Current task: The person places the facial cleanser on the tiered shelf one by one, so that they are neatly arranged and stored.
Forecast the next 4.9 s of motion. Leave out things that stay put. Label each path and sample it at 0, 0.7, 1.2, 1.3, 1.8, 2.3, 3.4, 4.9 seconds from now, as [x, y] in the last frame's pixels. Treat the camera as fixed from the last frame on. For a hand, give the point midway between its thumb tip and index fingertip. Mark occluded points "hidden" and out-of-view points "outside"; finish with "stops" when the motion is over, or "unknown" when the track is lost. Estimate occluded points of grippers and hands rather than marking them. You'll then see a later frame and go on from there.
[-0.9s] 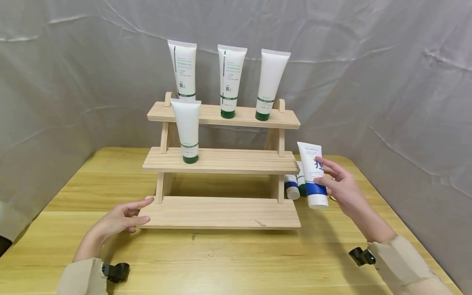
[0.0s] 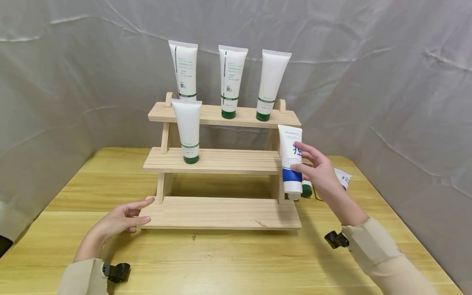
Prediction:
white Hankey cleanser tube with blue band: [292, 159] [264, 145] [249, 138] [247, 137] [237, 134] [231, 134] stops
right hand: [293, 152] [265, 144] [250, 139] [248, 138] [236, 136] [231, 139] [244, 145] [279, 174]

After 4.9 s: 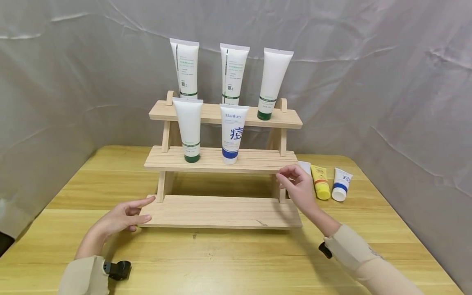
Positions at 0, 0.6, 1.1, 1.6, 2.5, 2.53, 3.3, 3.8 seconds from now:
right hand: [280, 174] [299, 187] [313, 194] [329, 193] [343, 186] [343, 185] [341, 182] [340, 182]

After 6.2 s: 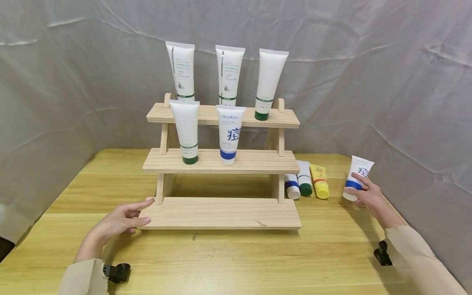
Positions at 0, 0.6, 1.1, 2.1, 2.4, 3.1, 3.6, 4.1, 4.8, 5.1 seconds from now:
white Hankey cleanser tube with blue band: [357, 178] [352, 169] [347, 161] [325, 140] [319, 137] [291, 135] [275, 132] [267, 131] [265, 135] [265, 135]
right hand: [348, 179] [348, 175] [344, 166] [318, 156] [310, 152] [285, 147] [271, 145] [264, 146] [263, 151] [264, 154]

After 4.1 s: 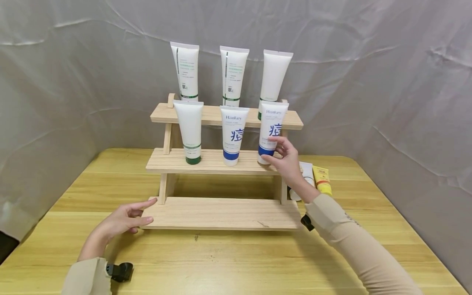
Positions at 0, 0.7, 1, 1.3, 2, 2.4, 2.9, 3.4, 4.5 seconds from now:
right hand: [267, 147] [266, 152] [267, 155] [274, 157] [299, 158] [312, 162] [326, 168] [328, 175] [325, 182]

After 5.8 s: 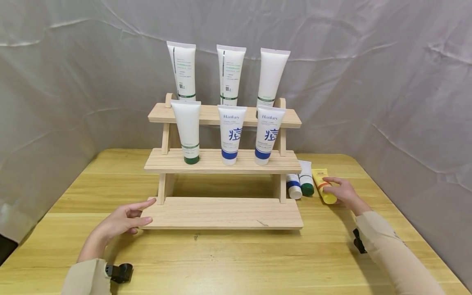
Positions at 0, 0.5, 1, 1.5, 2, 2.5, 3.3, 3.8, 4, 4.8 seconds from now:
yellow cleanser tube: [324, 186] [326, 186] [334, 181] [337, 174] [340, 168] [340, 163] [314, 166] [295, 171] [284, 175] [247, 182]
right hand: [323, 184] [324, 184] [328, 181] [332, 176] [332, 172] [329, 170] [310, 175] [290, 184] [279, 188] [245, 194]

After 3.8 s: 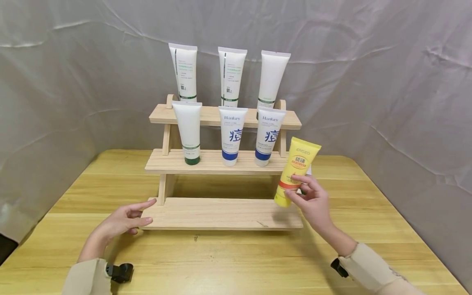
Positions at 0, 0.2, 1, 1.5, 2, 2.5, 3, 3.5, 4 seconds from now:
yellow cleanser tube: [295, 172] [284, 175] [248, 183] [226, 181] [199, 181] [188, 180] [180, 190] stops
right hand: [290, 185] [279, 189] [245, 194] [223, 193] [198, 193] [186, 193] [183, 203] [189, 208] [200, 201]

